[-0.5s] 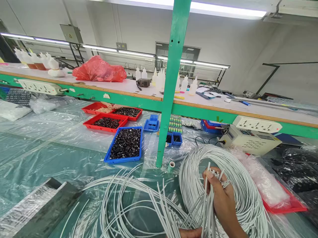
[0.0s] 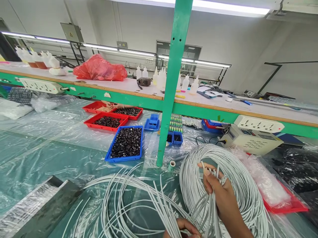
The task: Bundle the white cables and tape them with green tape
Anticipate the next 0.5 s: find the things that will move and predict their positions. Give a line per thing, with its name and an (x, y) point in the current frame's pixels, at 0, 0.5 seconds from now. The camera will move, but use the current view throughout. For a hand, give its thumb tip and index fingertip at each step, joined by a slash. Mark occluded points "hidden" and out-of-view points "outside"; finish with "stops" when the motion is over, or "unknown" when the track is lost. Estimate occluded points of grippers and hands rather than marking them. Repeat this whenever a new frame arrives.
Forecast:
bunch of long white cables: (191, 215) (185, 216)
right hand: (204, 168)/(199, 164) (190, 185)/(187, 188)

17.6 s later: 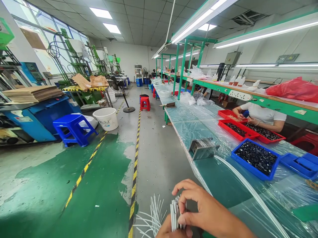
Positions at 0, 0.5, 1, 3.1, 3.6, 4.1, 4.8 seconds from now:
bunch of long white cables: (175, 217) (175, 216) (174, 217) (272, 197) (274, 198) (276, 198) (284, 211)
right hand: (183, 224)/(186, 220) (178, 212)/(170, 203) (178, 211)/(168, 189) unknown

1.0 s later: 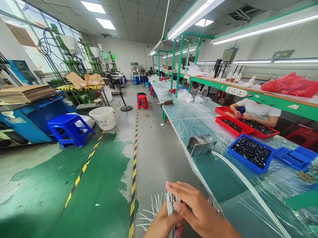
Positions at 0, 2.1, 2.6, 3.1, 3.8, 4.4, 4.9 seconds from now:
bunch of long white cables: (171, 212) (266, 189) (268, 189) (270, 190) (277, 201) (280, 201) (280, 204)
left hand: (186, 205)/(182, 208) (229, 139)/(227, 141) unknown

